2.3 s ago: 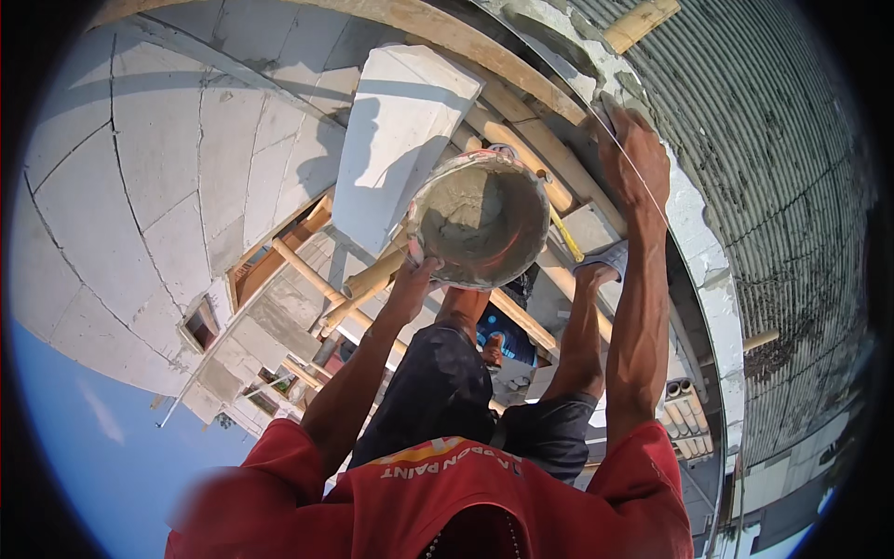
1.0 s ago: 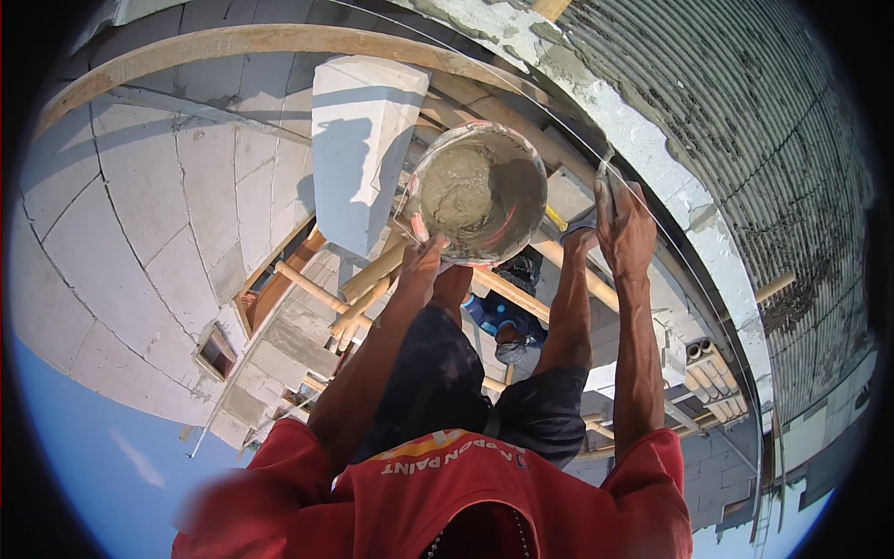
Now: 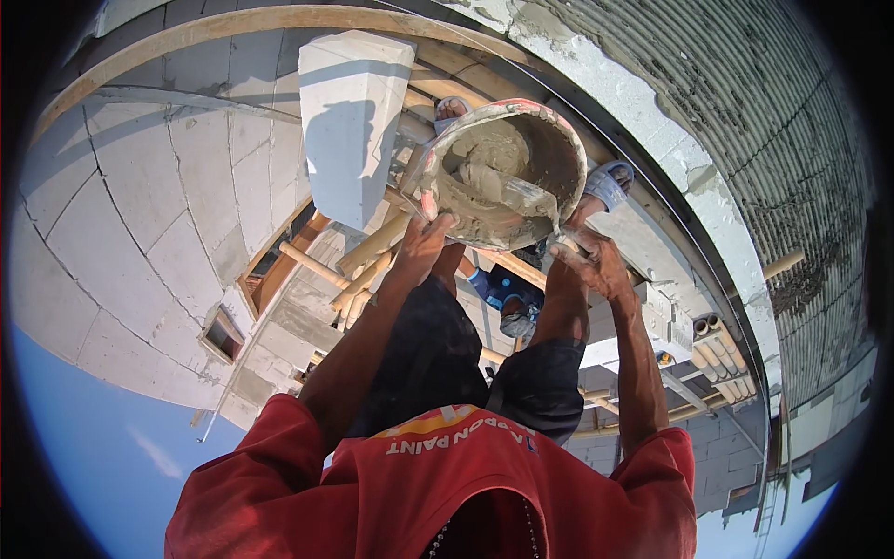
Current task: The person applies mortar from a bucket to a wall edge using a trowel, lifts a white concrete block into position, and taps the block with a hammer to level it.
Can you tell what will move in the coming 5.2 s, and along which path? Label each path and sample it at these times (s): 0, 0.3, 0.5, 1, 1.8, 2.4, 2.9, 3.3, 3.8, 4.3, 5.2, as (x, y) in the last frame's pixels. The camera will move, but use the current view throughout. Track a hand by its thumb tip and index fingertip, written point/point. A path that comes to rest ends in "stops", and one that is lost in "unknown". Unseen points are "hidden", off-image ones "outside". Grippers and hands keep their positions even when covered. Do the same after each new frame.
red mortar bucket: (503, 176) (512, 162) (509, 162) (462, 173) (481, 171) (510, 177) (522, 183) (499, 166) (470, 176) (503, 174) (537, 183)
wooden-handled trowel: (531, 201) (539, 186) (541, 191) (567, 85) (616, 136) (562, 194) (542, 211) (570, 179) (638, 164) (660, 194) (561, 217)
left hand: (445, 233)/(450, 210) (449, 231)/(457, 200) (450, 232)/(458, 204) (423, 218)/(424, 211) (444, 212)/(440, 198) (458, 226)/(460, 203) (463, 256)/(448, 203) (457, 231)/(455, 210) (433, 229)/(430, 217) (461, 237)/(461, 216) (474, 236)/(476, 211)
right hand: (559, 255)/(562, 238) (577, 242)/(580, 228) (580, 244)/(573, 250) (560, 112)/(573, 88) (612, 164)/(622, 141) (584, 229)/(593, 209) (562, 264)/(571, 243) (601, 242)/(596, 232) (634, 192)/(647, 168) (652, 220)/(667, 201) (588, 276)/(586, 264)

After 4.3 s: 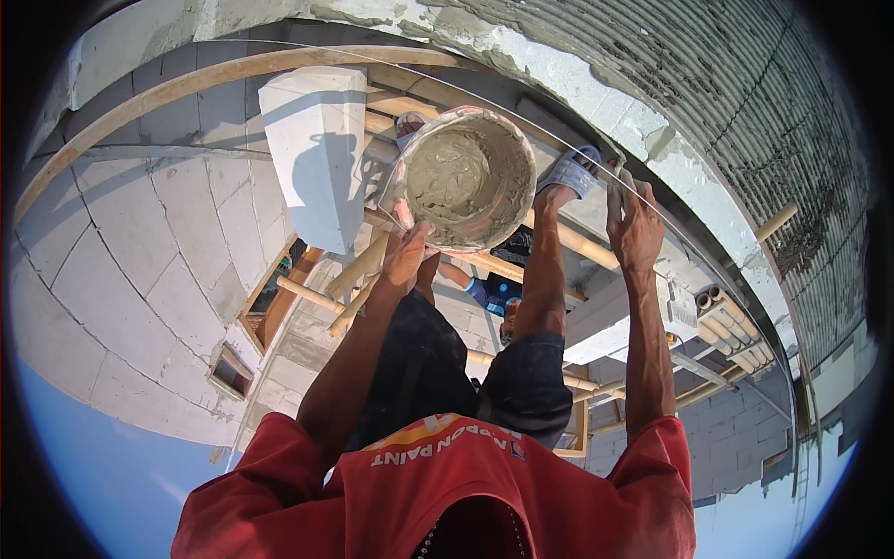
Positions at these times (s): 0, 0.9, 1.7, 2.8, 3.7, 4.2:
red mortar bucket: (462, 179) (493, 181) (462, 184) (407, 210) (324, 207) (339, 188)
wooden-handled trowel: (616, 166) (519, 210) (658, 192) (422, 218) (374, 230) (416, 184)
left hand: (432, 247)/(428, 225) (439, 243)/(438, 219) (421, 242)/(418, 226) (376, 282)/(374, 266) (311, 302)/(313, 282) (337, 292)/(340, 275)
right hand: (613, 195)/(625, 173) (556, 264)/(554, 253) (651, 215)/(664, 193) (447, 272)/(464, 239) (425, 275)/(386, 238) (454, 199)/(454, 167)

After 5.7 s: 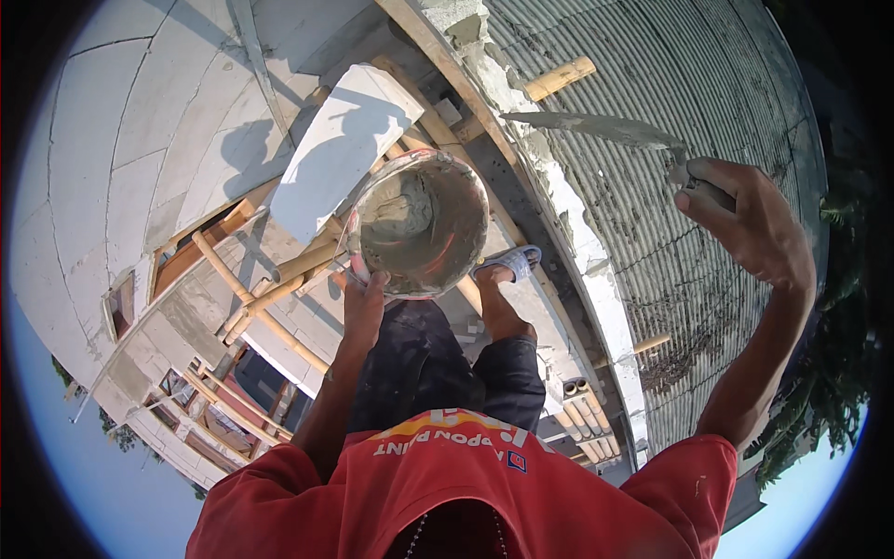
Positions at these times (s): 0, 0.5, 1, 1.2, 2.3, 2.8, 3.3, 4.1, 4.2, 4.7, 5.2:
red mortar bucket: (419, 225) (464, 227) (460, 223) (444, 219) (410, 227) (426, 231) (461, 232) (411, 219) (409, 221) (442, 229) (449, 196)
wooden-handled trowel: (622, 133) (485, 257) (501, 282) (526, 255) hidden (546, 227) (464, 246) (562, 78) (535, 46) outside (470, 205)
left hand: (385, 272)/(382, 257) (418, 280)/(410, 267) (405, 280)/(410, 266) (397, 278)/(395, 262) (371, 275)/(367, 258) (391, 276)/(388, 259) (413, 270)/(406, 291) (377, 267)/(374, 248) (372, 267)/(371, 253) (404, 270)/(392, 252) (441, 239)/(441, 236)
right hand: (680, 189)/(683, 186) (494, 284)/(496, 268) (525, 306)/(534, 280) (542, 283)/(548, 258) outside (606, 271)/(608, 250) (476, 287)/(471, 267) (595, 122)/(604, 116) (565, 74)/(575, 72) (613, 39)/(624, 36) (476, 231)/(481, 244)

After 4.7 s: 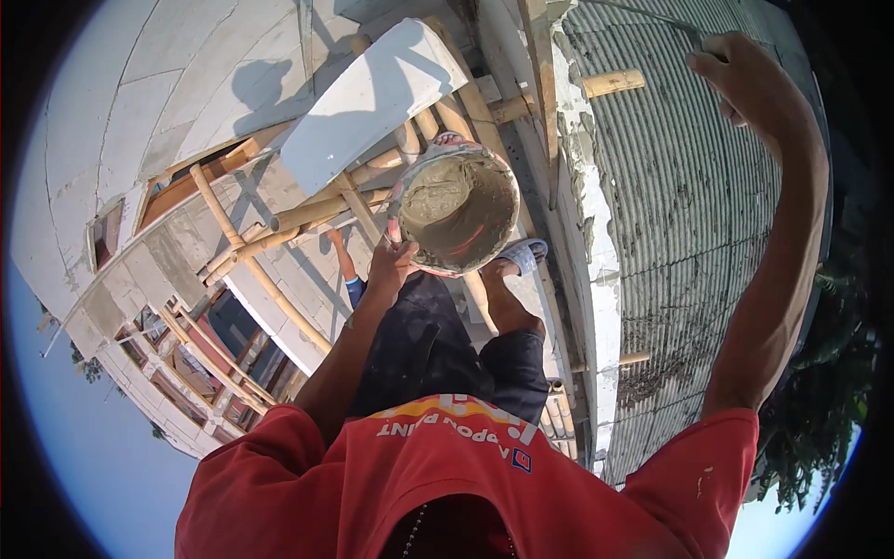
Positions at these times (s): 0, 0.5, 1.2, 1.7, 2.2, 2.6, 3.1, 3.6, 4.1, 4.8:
red mortar bucket: (454, 208) (461, 174) (462, 166) (522, 281) (518, 315) (530, 315) stops
wooden-handled trowel: (668, 21) (492, 189) (483, 182) (515, 296) (494, 321) (499, 333) stops
left hand: (408, 244)/(396, 223) (447, 217)/(445, 214) (454, 203)/(450, 199) (494, 283)/(482, 271) (509, 312)/(504, 294) (529, 278)/(514, 276) (312, 185)/(307, 193) (300, 175)/(300, 179) (306, 184)/(310, 199) (344, 209)/(359, 221)
right hand: (695, 71)/(700, 70) (493, 217)/(494, 231) (498, 198)/(515, 209) (527, 318)/(526, 309) (507, 343)/(488, 337) (504, 357)/(500, 355) (483, 160)/(493, 159) (466, 50)/(440, 46) (456, 39)/(455, 20) (349, 29)/outside

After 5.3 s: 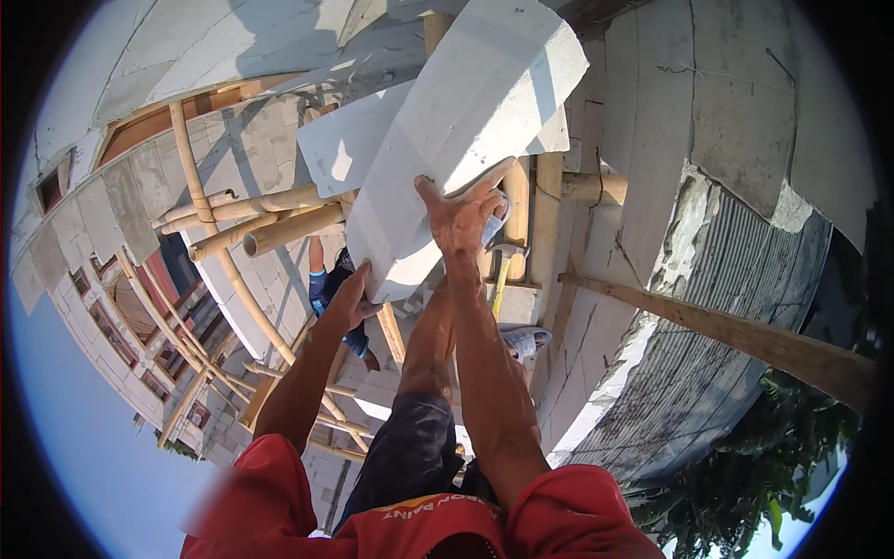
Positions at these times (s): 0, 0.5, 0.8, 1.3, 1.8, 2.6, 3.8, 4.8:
white concrete block: (458, 137) (454, 135) (454, 132) (454, 329) (601, 498) (704, 429) (692, 335) (685, 360)
left hand: (368, 253)/(371, 262) (398, 81)/(412, 74) (379, 72)/(384, 79) (304, 329)/(340, 286) (512, 523)/(514, 502) (569, 339)/(574, 324) (479, 335)/(473, 316) (563, 349)/(558, 330)
right hand: (421, 187)/(514, 172) (414, 192)/(511, 162) (418, 223)/(526, 164) (461, 466)/(593, 372) outside/(618, 544) (676, 475)/(729, 457) (670, 380)/(726, 364) (669, 380)/(729, 359)

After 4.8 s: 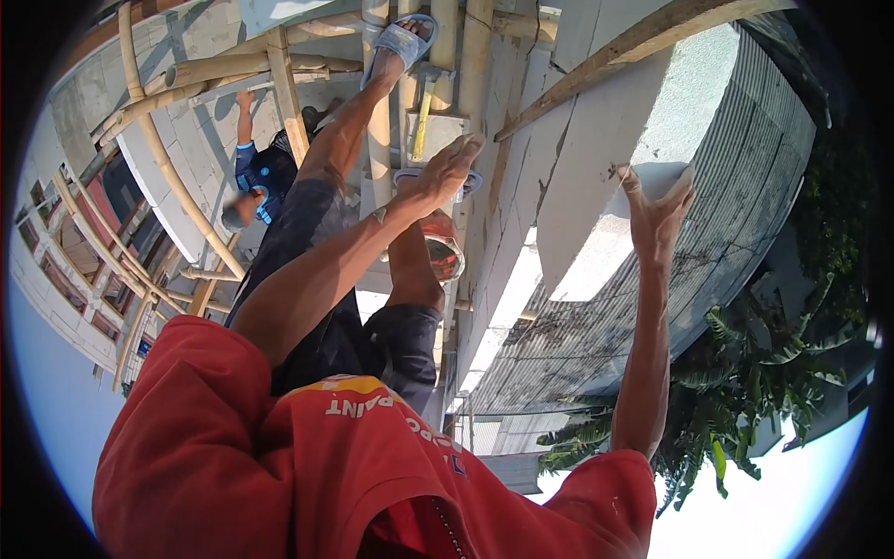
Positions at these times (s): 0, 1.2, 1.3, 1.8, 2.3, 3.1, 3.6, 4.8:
white concrete block: (631, 161) (605, 179) (601, 181) (560, 124) stops
yellow-handled hammer: (423, 115) (423, 115) (423, 115) (423, 115) (403, 94) (429, 192) (501, 240) (442, 301)
left hand: (478, 140)/(475, 136) (584, 136)/(575, 123) (584, 135)/(570, 124) (293, 173)/(281, 115) (306, 147)/(272, 96) (588, 271)/(624, 248) (576, 247)/(599, 202) (608, 253)/(640, 228)
right hand: (613, 176)/(687, 175) (593, 278)/(569, 263) (593, 283)/(568, 273) (429, 161)/(433, 165) (395, 118)/(411, 114) (409, 215)/(397, 207) (483, 269)/(471, 251) (430, 320)/(404, 310)

